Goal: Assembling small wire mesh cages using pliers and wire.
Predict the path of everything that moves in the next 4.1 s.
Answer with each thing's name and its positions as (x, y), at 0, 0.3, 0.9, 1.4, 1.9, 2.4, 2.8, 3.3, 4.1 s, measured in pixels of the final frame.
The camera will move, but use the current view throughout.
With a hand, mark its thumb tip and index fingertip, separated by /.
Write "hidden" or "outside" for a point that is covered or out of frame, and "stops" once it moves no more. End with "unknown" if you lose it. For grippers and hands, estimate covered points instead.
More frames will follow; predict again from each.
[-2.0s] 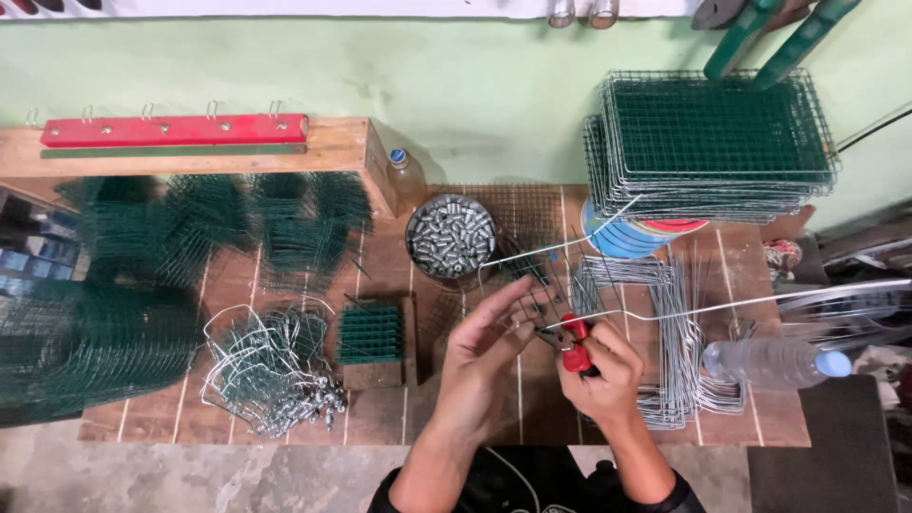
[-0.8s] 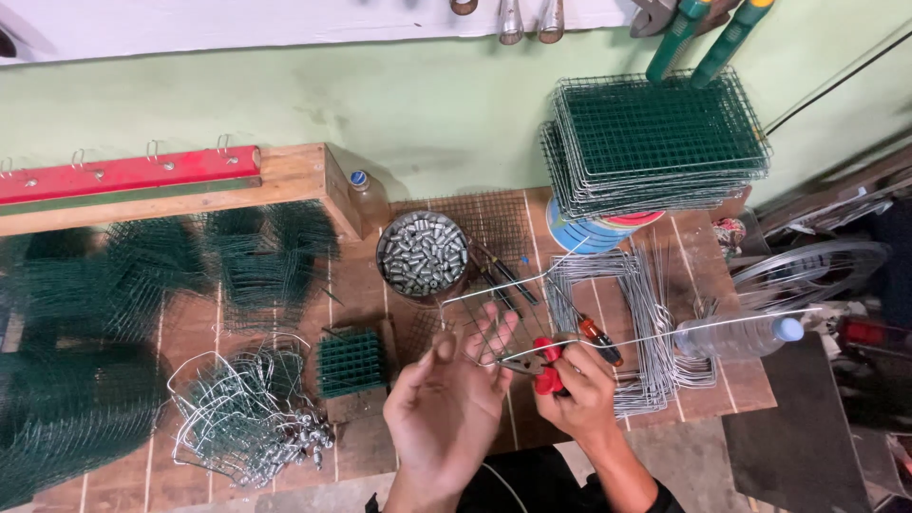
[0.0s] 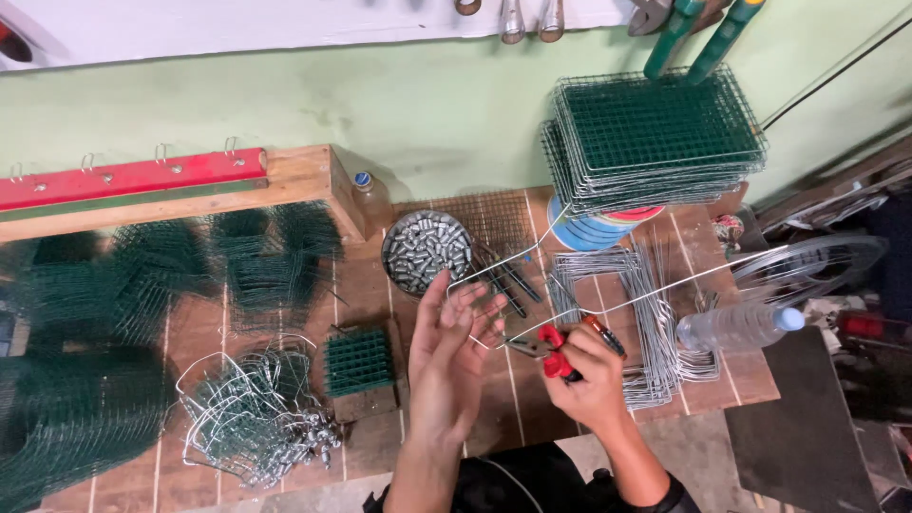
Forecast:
red-handled needle-nose pliers: (549, 353) (554, 356) (610, 333) (598, 287) (641, 282) (681, 295) (716, 260) (733, 254) (738, 223)
bent wire frame with green mesh piece: (496, 296) (498, 294) (500, 288) (530, 290) (573, 291) (598, 319) (629, 322) (640, 320) (603, 291)
left hand: (463, 314)/(449, 270) (473, 310)/(468, 274) (472, 319)/(454, 290) (522, 336)/(489, 314) (568, 338)/(532, 292) (550, 323)/(532, 289) (600, 373)/(582, 349) (588, 367)/(574, 362) (599, 318)/(596, 280)
right hand: (546, 357)/(552, 349) (549, 362)/(555, 350) (595, 344)/(583, 335) (574, 321)/(564, 305) (608, 309)/(607, 298) (648, 318)/(652, 309) (677, 288)/(679, 282) (686, 277)/(688, 270) (681, 247)/(678, 241)

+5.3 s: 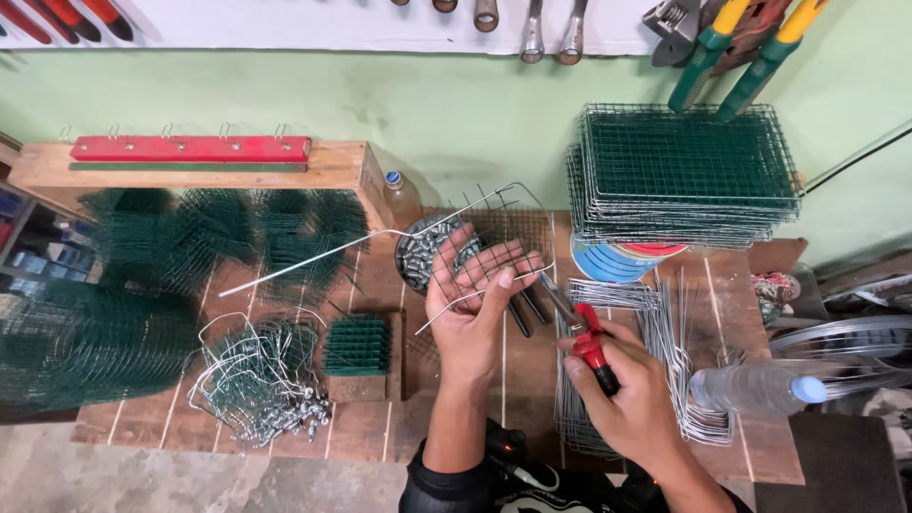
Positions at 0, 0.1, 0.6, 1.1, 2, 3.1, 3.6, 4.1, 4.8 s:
red-handled needle-nose pliers: (581, 332) (578, 331) (566, 325) (560, 323) (562, 331) (578, 301) stops
bent wire frame with green mesh piece: (484, 249) (484, 248) (481, 244) (475, 247) (468, 274) (482, 265) (495, 272) (503, 281) (508, 281)
left hand: (506, 269)/(471, 227) (506, 266)/(470, 227) (502, 263)/(469, 228) (493, 267)/(462, 234) (490, 280)/(455, 257) (502, 295)/(498, 261) (512, 308)/(510, 283) (512, 311)/(524, 292) (519, 315)/(533, 292)
right hand: (571, 360)/(569, 343) (567, 361)/(564, 344) (556, 351)/(564, 350) (549, 349)/(557, 342) (559, 359)/(559, 349) (555, 315)/(589, 303) (561, 307)/(584, 295) (577, 301)/(580, 287) (577, 297)/(582, 294)

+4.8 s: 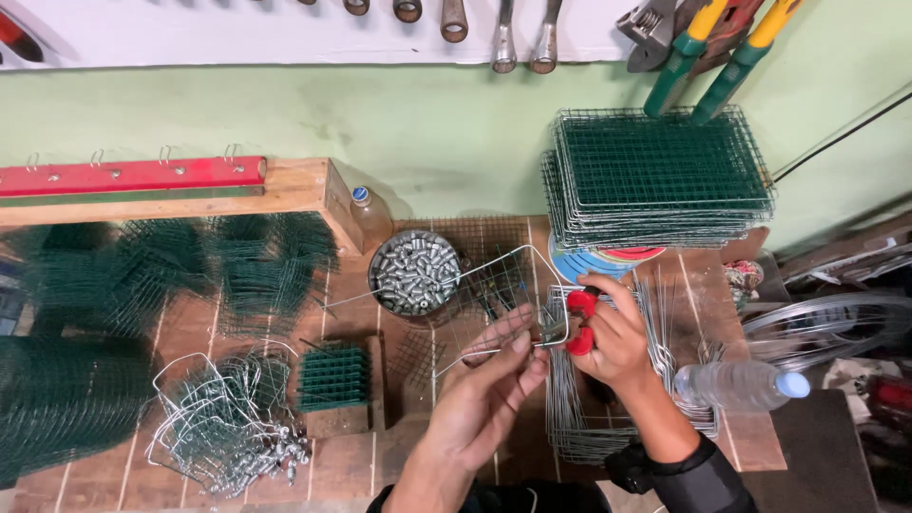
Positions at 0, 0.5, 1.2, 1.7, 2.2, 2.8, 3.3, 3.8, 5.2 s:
red-handled needle-nose pliers: (576, 323) (578, 331) (574, 344) (565, 353) (556, 360) (548, 369) (562, 356) (572, 345) (585, 367)
bent wire frame with green mesh piece: (502, 302) (502, 306) (493, 306) (486, 317) (469, 328) (458, 334) (482, 310) (497, 283) (495, 300)
left hand: (519, 342)/(529, 313) (519, 348)/(527, 316) (520, 348)/(514, 314) (521, 353)/(512, 323) (515, 348)/(507, 325) (510, 342)/(504, 325) (490, 338)/(495, 301) (477, 348)/(473, 317) (482, 378)/(464, 325)
right hand: (573, 314)/(578, 310) (546, 343)/(585, 325) (544, 343)/(569, 336) (532, 364)/(562, 349) (533, 373)/(552, 363) (528, 382)/(542, 374) (551, 371)/(559, 373) (558, 359)/(568, 371) (568, 380)/(573, 371)

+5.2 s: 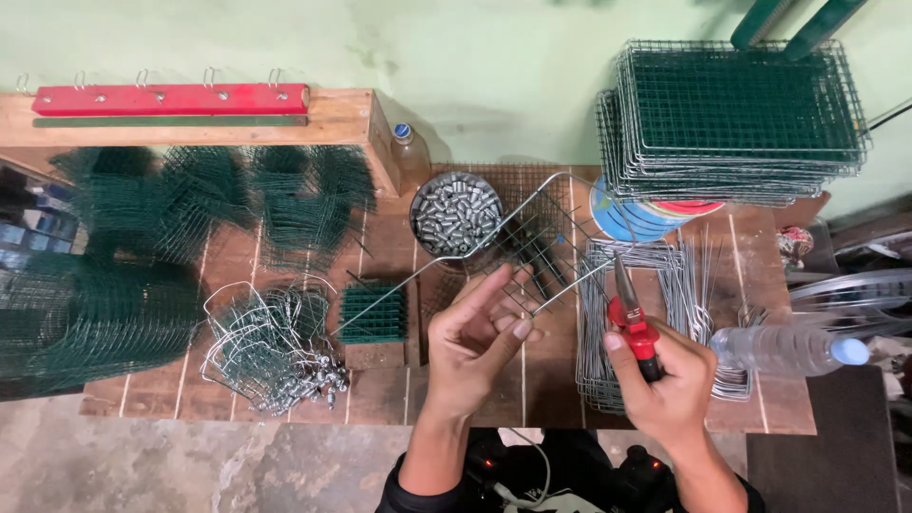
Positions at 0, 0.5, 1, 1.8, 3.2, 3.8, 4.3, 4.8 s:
red-handled needle-nose pliers: (633, 322) (603, 346) (602, 357) (599, 364) (602, 352) (604, 339) (592, 345) (594, 343)
bent wire frame with green mesh piece: (544, 245) (568, 243) (578, 242) (576, 262) (618, 292) (635, 306) (625, 289) (628, 301)
left hand: (524, 325)/(509, 270) (536, 319)/(522, 259) (545, 317)/(533, 257) (530, 327)/(548, 279) (543, 387)/(546, 301) (547, 411)/(557, 310) (550, 391)/(549, 302) (561, 388)/(562, 325)
right hand: (612, 334)/(619, 325) (593, 377)/(603, 365) (593, 383)/(609, 379) (596, 389)/(605, 385) (576, 358)/(601, 333) (593, 322)/(600, 327) (572, 329)/(587, 321) (541, 364)/(581, 309)

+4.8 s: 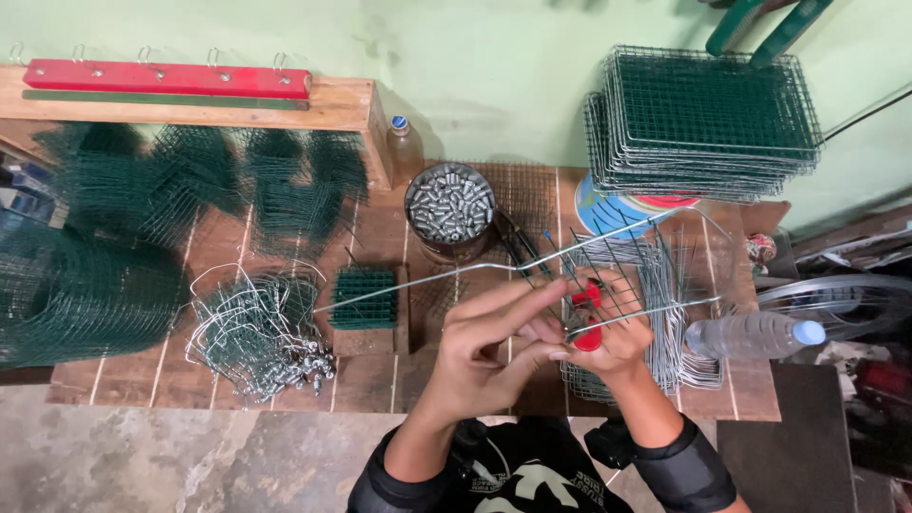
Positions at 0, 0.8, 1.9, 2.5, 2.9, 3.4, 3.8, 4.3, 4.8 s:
red-handled needle-nose pliers: (584, 318) (579, 319) (603, 289) (597, 267) (600, 265) (601, 263) (601, 260) (598, 267) (600, 273)
bent wire frame with green mesh piece: (620, 271) (604, 269) (621, 210) (591, 185) (592, 188) (585, 180) (583, 180) (579, 178) (592, 195)
left hand: (559, 349)/(563, 283) (549, 317)/(559, 278) (562, 270)/(563, 224) (540, 262)/(528, 199) (543, 261)/(528, 200) (547, 254)/(529, 190) (546, 249)/(530, 187) (549, 244)/(537, 189) (547, 252)/(531, 203)
right hand: (534, 338)/(573, 287) (553, 323)/(559, 299) (592, 330)/(604, 314) (583, 287)/(612, 275) (584, 276)/(613, 271) (589, 270)/(620, 268) (587, 267)/(618, 269) (586, 270)/(616, 280) (588, 279)/(613, 279)

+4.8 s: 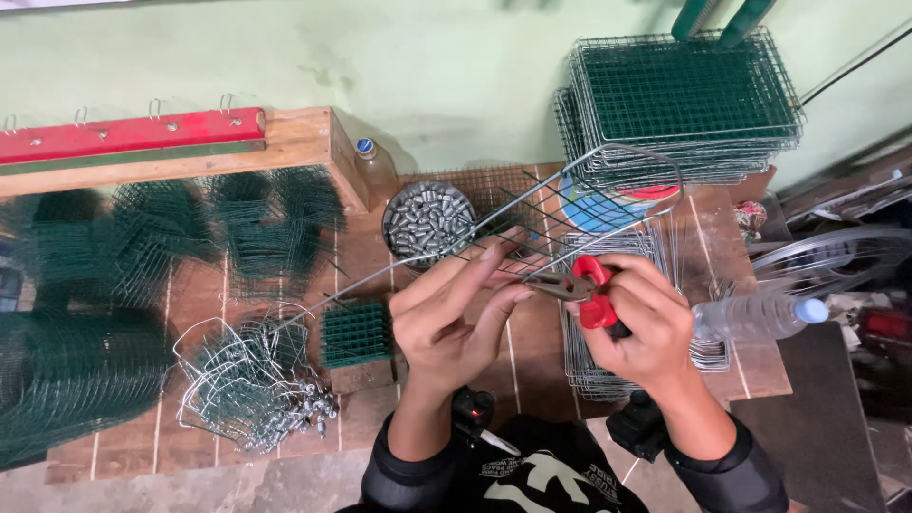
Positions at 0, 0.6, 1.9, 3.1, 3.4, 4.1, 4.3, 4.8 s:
red-handled needle-nose pliers: (584, 291) (570, 317) (601, 286) (637, 277) (648, 276) (654, 283) (654, 291) (664, 273)
bent wire frame with green mesh piece: (563, 217) (557, 251) (563, 212) (524, 191) (531, 187) (560, 191) (547, 200) (557, 195)
left hand: (524, 286)/(496, 243) (511, 296)/(493, 269) (499, 264)/(505, 231) (508, 263)/(506, 222) (526, 285)/(524, 222) (531, 262)/(506, 208) (531, 252)/(509, 212) (540, 235)/(524, 197)
right hand: (573, 298)/(598, 296) (556, 328)/(575, 321) (601, 306)/(610, 295) (635, 299)/(643, 288) (649, 295)/(651, 281) (653, 302)/(659, 293) (648, 307)/(662, 300) (647, 296)/(644, 280)

